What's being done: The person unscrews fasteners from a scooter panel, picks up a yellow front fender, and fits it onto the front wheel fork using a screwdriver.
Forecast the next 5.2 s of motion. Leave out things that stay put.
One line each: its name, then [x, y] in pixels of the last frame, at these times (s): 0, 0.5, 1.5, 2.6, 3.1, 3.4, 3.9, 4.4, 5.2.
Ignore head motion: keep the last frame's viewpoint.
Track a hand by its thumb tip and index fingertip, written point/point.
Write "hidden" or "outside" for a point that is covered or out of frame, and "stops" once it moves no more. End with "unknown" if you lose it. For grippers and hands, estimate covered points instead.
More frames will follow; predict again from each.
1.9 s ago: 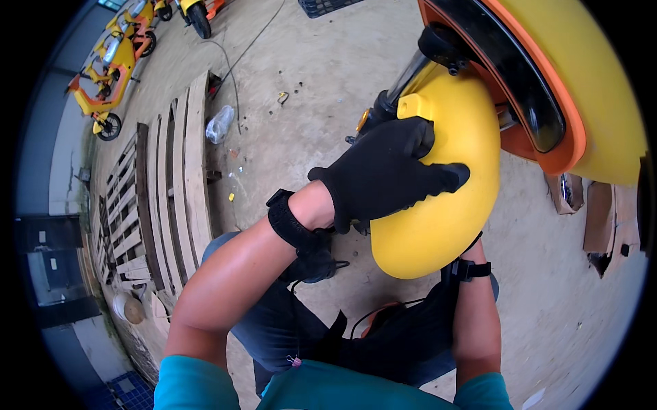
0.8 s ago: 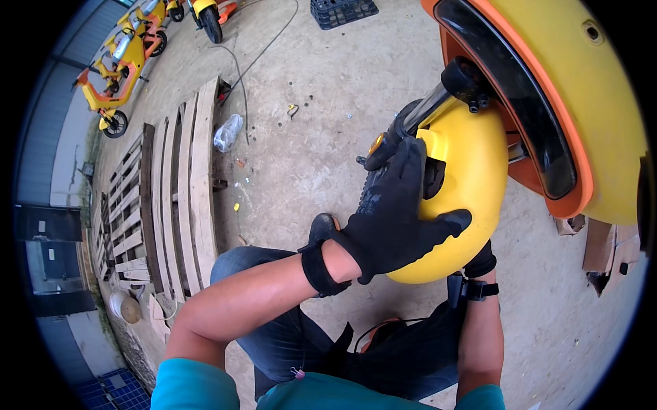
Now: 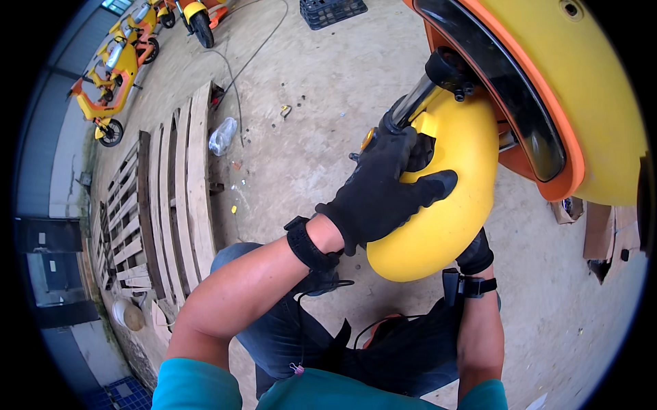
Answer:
yellow front fender: [454, 176] [450, 176] [440, 177] [440, 183] [433, 175] [433, 177] [423, 177] [419, 173] [442, 173]
left hand: [443, 184]/[426, 146] [437, 175]/[418, 134] [433, 230]/[423, 143] [449, 211]/[428, 150] [436, 166]/[408, 146] [433, 171]/[406, 143] [414, 189]/[392, 175] [380, 140]/[371, 155] [423, 169]/[411, 172]
right hand: [448, 217]/[441, 196] [455, 209]/[442, 189] [455, 217]/[428, 209] [465, 224]/[447, 187] [471, 193]/[441, 187] [469, 197]/[432, 205] [454, 204]/[424, 223] [463, 196]/[439, 196] [468, 204]/[444, 206]

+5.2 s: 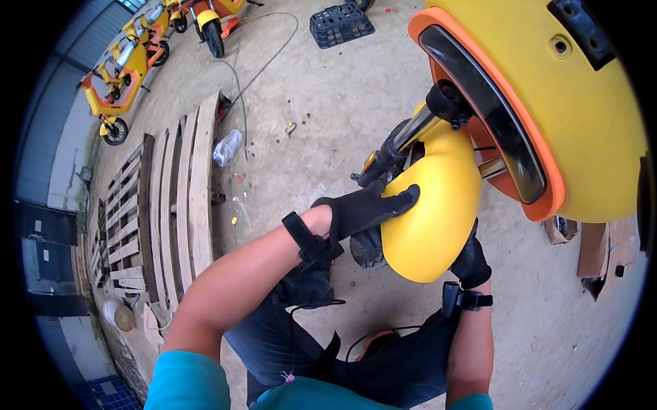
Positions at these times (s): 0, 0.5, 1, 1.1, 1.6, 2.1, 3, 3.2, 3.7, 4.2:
yellow front fender: [437, 195] [435, 186] [446, 184] [451, 183] [444, 184] [427, 194] [395, 189] [399, 191] [416, 198] [421, 202]
scooter front wheel with fork: [378, 203] [378, 203] [378, 203] [378, 203] [378, 203] [378, 203] [378, 203] [378, 203] [378, 203] [436, 201]
left hand: [419, 191]/[408, 193] [406, 185]/[408, 174] [414, 197]/[415, 159] [417, 203]/[413, 177] [387, 161]/[383, 163] [407, 135]/[405, 153] [371, 126]/[373, 121] [375, 126]/[370, 121] [404, 174]/[393, 139] [415, 190]/[407, 145]
right hand: [461, 224]/[438, 227] [442, 235]/[441, 214] [450, 232]/[447, 214] [449, 234]/[448, 216] [444, 237]/[447, 219] [441, 247]/[435, 226] [449, 210]/[422, 216] [449, 212]/[427, 221] [407, 235]/[397, 245] [382, 259]/[377, 260]

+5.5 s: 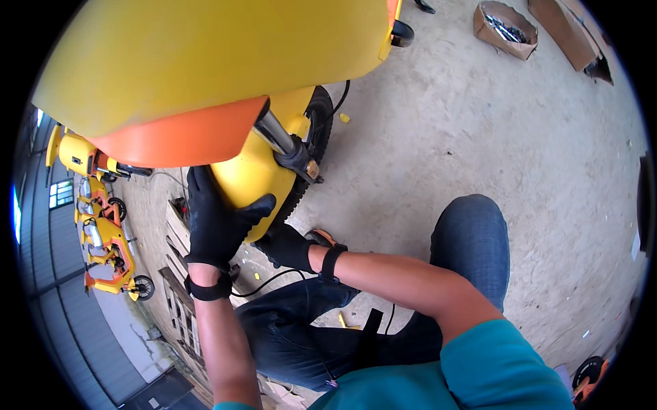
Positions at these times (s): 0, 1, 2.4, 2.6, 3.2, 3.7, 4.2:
left hand: [266, 197]/[212, 146] [257, 201]/[202, 152] [203, 220]/[218, 208] [203, 220]/[221, 209] [201, 221]/[224, 210] [204, 221]/[222, 213] [207, 220]/[222, 208]
right hand: [252, 238]/[249, 234] [330, 223]/[339, 222] [297, 113]/[295, 117] [292, 107]/[291, 114] [289, 120]/[290, 118] [289, 124]/[289, 118] [301, 103]/[297, 113]

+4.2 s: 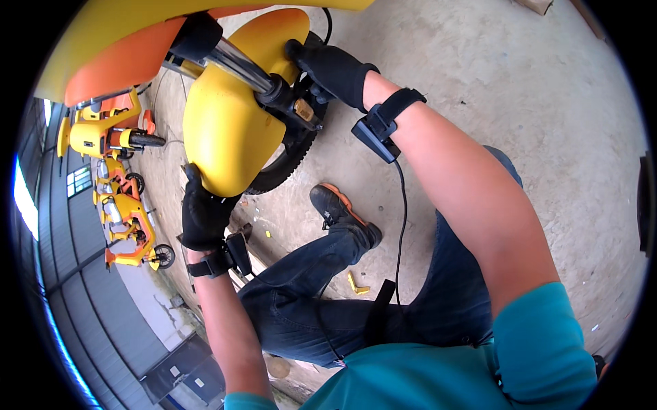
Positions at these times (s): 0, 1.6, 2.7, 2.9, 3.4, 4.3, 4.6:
yellow front fender: [234, 107] [261, 112] stops
small cardboard box of tools and fasteners: [534, 4] [534, 4] [534, 4] outside [505, 5] [437, 82] [439, 82]
left hand: [200, 172]/[218, 161] [229, 129]/[211, 109] [245, 94]/[248, 81] [247, 93]/[243, 84] [247, 63]/[242, 68] [252, 61]/[235, 45] [254, 55]/[240, 56]
right hand: [288, 45]/[288, 58] [477, 10]/[479, 5] [503, 4]/[500, 0] [503, 6]/[504, 7] [488, 37]/[491, 38] [450, 76]/[459, 79] [436, 65]/[439, 67]

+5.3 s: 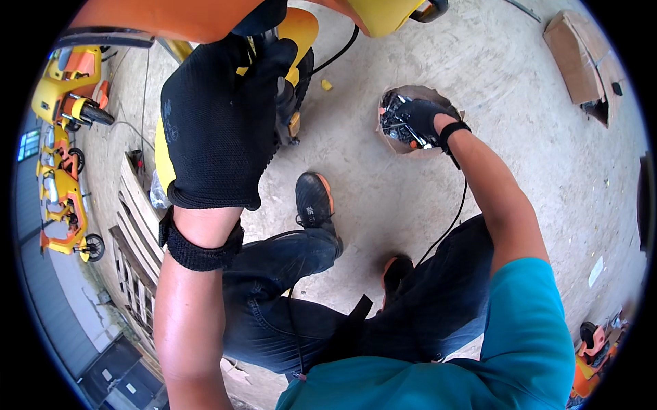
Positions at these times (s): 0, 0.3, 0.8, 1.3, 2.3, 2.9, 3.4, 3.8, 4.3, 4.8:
left hand: [288, 53]/[253, 51] [274, 58]/[243, 57] [247, 71]/[239, 50] [239, 77]/[228, 55] [259, 70]/[234, 55] [242, 71]/[231, 54] [246, 65]/[235, 52] [253, 67]/[238, 54] [251, 69]/[234, 55] [243, 70]/[226, 56]
right hand: [400, 118]/[399, 119] [415, 142]/[413, 132] [426, 122]/[428, 120] [416, 112]/[411, 109] [421, 111]/[420, 107] [421, 114]/[423, 113] [427, 131]/[428, 130] [418, 129]/[418, 129] [427, 124]/[428, 125] [424, 128]/[421, 125]

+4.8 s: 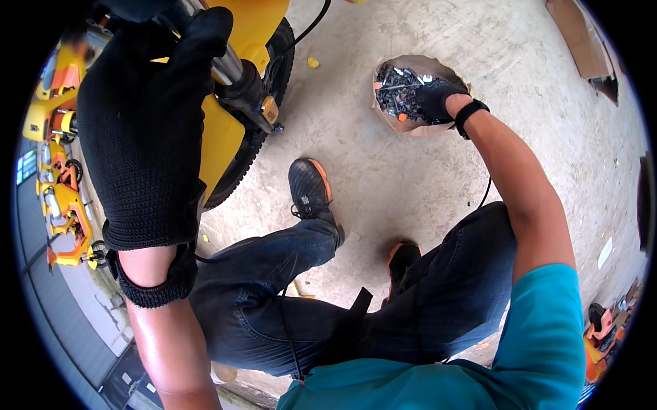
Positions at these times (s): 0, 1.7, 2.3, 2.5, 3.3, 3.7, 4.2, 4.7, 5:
black-handled screwdriver: [411, 86] [408, 89] [387, 95] [386, 127] [357, 109] [357, 102] stops
left hand: [190, 60]/[175, 48] [193, 55]/[188, 38] [317, 144]/[314, 121] [344, 167]/[353, 136] [305, 100]/[315, 105] [291, 87]/[306, 98] [300, 89]/[310, 98] [305, 94]/[311, 99] [308, 89]/[312, 101]
right hand: [424, 103]/[421, 100] [411, 93]/[405, 89] [375, 108]/[362, 112] [371, 143]/[353, 131] [363, 125]/[340, 99] [366, 121]/[347, 90] [374, 117]/[357, 82] [363, 120]/[355, 90] [362, 120]/[358, 98]

